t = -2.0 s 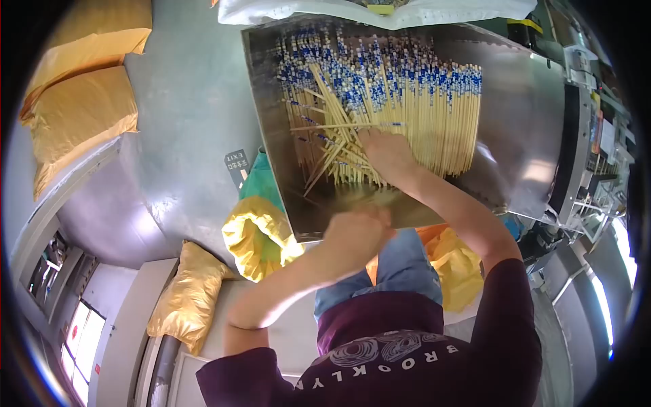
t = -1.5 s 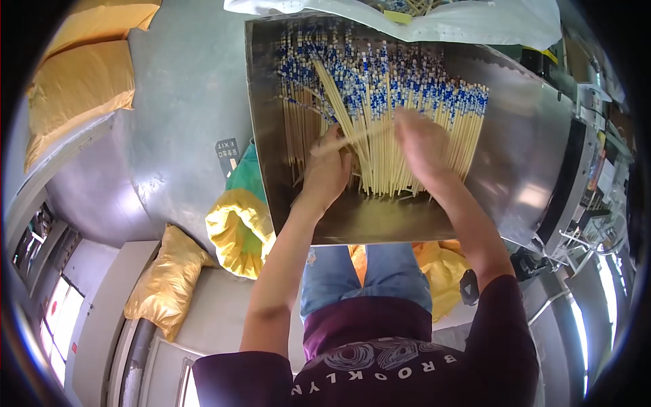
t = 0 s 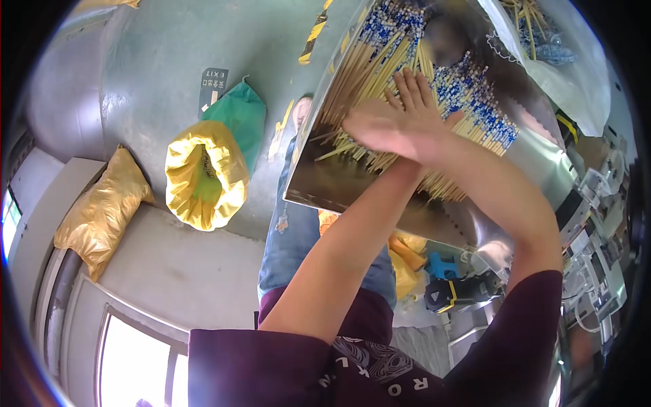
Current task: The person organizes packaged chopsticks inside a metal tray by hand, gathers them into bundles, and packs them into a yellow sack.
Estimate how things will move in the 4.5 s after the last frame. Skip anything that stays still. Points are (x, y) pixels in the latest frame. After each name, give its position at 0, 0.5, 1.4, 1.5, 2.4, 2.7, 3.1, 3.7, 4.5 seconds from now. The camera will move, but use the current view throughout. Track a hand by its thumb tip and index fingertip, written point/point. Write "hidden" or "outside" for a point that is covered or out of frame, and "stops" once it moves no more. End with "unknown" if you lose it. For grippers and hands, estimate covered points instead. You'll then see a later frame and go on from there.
small handful of chopsticks: hidden hidden (397, 73) (393, 74) (518, 121) (489, 183) hidden hidden hidden
left hand: (461, 113)/(416, 72) (462, 117)/(418, 75) (386, 140)/(361, 94) (360, 149)/(346, 120) (401, 123)/(393, 101) (372, 92)/(362, 67) (407, 126)/(379, 71) (408, 106)/(349, 61) (409, 116)/(355, 62)
right hand: (378, 136)/(381, 106) (345, 133)/(349, 132) (399, 40)/(415, 44) (394, 41)/(409, 44) (516, 111)/(512, 106) (501, 165)/(500, 167) (465, 139)/(501, 151) (412, 106)/(458, 105) (412, 24)/(412, 28)

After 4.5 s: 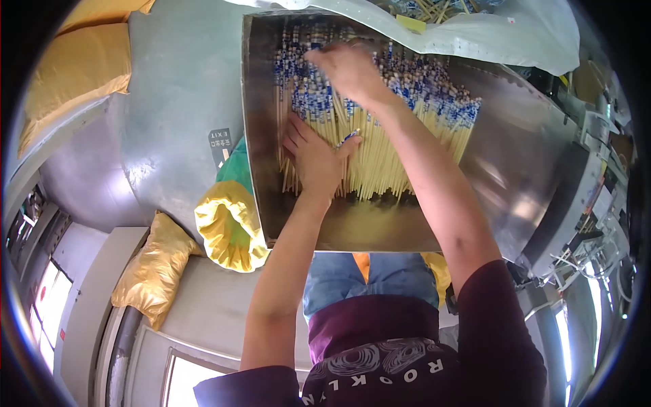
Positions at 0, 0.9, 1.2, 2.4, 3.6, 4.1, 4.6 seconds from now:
left hand: (359, 142)/(290, 116) (429, 141)/(382, 111) (325, 126)/(279, 114) (308, 136)/(277, 113) (328, 123)/(291, 113) (359, 131)/(300, 117) (356, 135)/(289, 124)
right hand: (319, 57)/(328, 56) (437, 138)/(465, 136) (349, 137)/(409, 121) (439, 150)/(461, 140) (429, 136)/(450, 128) (426, 138)/(447, 128) (446, 132)/(447, 125)

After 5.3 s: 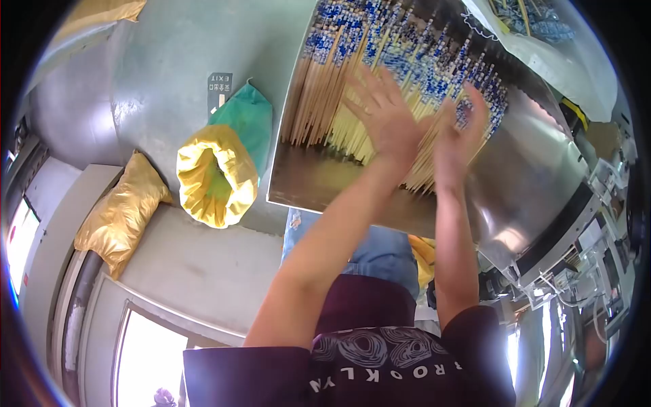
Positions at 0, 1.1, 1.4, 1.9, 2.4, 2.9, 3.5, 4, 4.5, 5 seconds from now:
left hand: (428, 114)/(380, 69) outside outside (462, 330)/(469, 301) (468, 233)/(457, 215) (397, 97)/(352, 61) (391, 95)/(329, 56) (441, 112)/(382, 72) (457, 100)/(408, 68) (433, 87)/(416, 89)
right hand: (447, 102)/(468, 89) (421, 173)/(421, 165) (460, 150)/(458, 144) (462, 126)/(461, 124) (473, 137)/(490, 136) (397, 101)/(447, 102) (442, 127)/(483, 139) (435, 109)/(473, 119) (466, 92)/(444, 88) (475, 92)/(452, 89)

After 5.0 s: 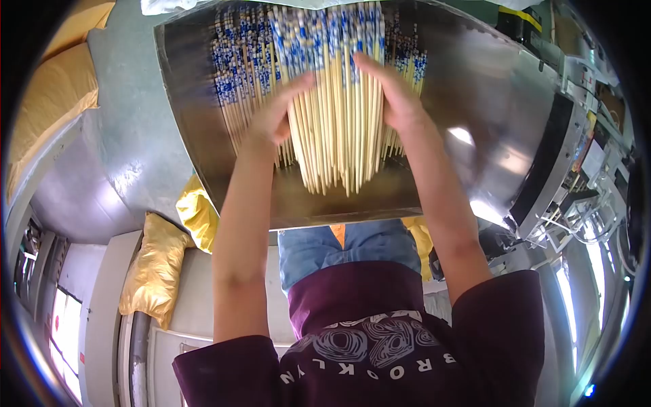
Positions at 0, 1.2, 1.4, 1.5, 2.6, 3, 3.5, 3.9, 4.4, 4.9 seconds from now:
yellow and green woven sack: (197, 216) (197, 216) (197, 216) (197, 216) (215, 214) (210, 221) (192, 228) (198, 215) stops
bundle of blue-tipped chopsticks: (334, 100) (175, 273) (209, 256) (214, 249) (215, 203) (215, 203) hidden hidden hidden hidden
left hand: (314, 79)/(319, 81) (174, 293)/(166, 273) (194, 262)/(199, 250) (197, 254)/(203, 243) (225, 243)/(228, 249) (220, 262)/(218, 261) (209, 252)/(199, 259) (201, 258)/(192, 251) (285, 113)/(233, 96) (286, 114)/(228, 99)
right hand: (354, 61)/(339, 68) (164, 281)/(164, 250) (190, 252)/(199, 243) (196, 244)/(208, 237) (190, 195)/(182, 188) (180, 201)/(178, 195) (182, 247)/(170, 242) (354, 113)/(359, 107) (343, 101)/(363, 111) (363, 93)/(377, 88)

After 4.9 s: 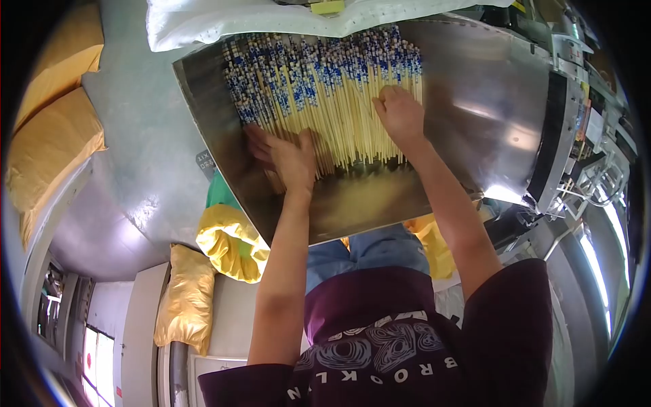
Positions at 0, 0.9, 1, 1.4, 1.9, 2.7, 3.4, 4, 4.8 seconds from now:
bundle of blue-tipped chopsticks: hidden hidden hidden (336, 109) (341, 133) (341, 144) (330, 117) (191, 307) (241, 227)
left hand: (307, 132)/(249, 126) (303, 128)/(248, 126) (314, 127)/(248, 124) (344, 110)/(276, 106) (345, 130)/(319, 104) (319, 128)/(331, 123) (313, 93)/(315, 79) (198, 342)/(167, 300) (226, 233)/(230, 225)
right hand: (375, 102)/(387, 95) (312, 107)/(362, 67) (340, 100)/(398, 71) (332, 103)/(387, 72) (353, 105)/(342, 102) (374, 109)/(352, 113) (359, 69)/(341, 70) (195, 322)/(188, 264) (226, 224)/(232, 215)

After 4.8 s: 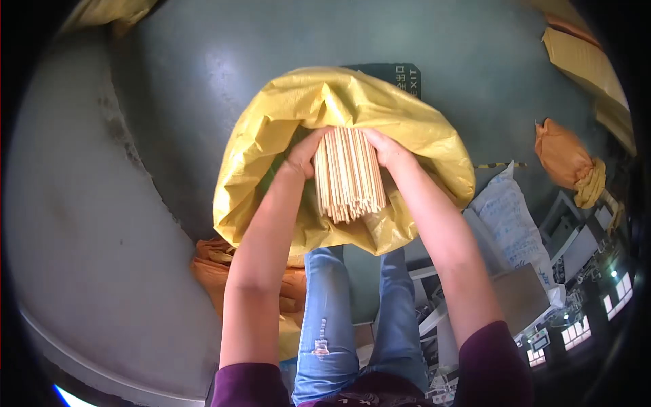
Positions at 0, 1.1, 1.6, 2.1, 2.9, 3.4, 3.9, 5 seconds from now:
bundle of blue-tipped chopsticks: hidden hidden (487, 295) (485, 294) (484, 292) (483, 295) (484, 312) (538, 349)
left hand: (333, 124)/(340, 132) (414, 218)/(393, 197) (512, 347)/(518, 340) (494, 294)/(512, 283) (497, 295)/(512, 282) (484, 303)/(503, 287) (494, 320)/(492, 311) (533, 370)/(549, 344)
right hand: (347, 122)/(344, 128) (504, 333)/(508, 327) (482, 307)/(480, 306) (478, 306)/(477, 312) (473, 307)/(473, 309) (488, 302)/(480, 304) (494, 314)/(490, 306) (531, 356)/(532, 335)

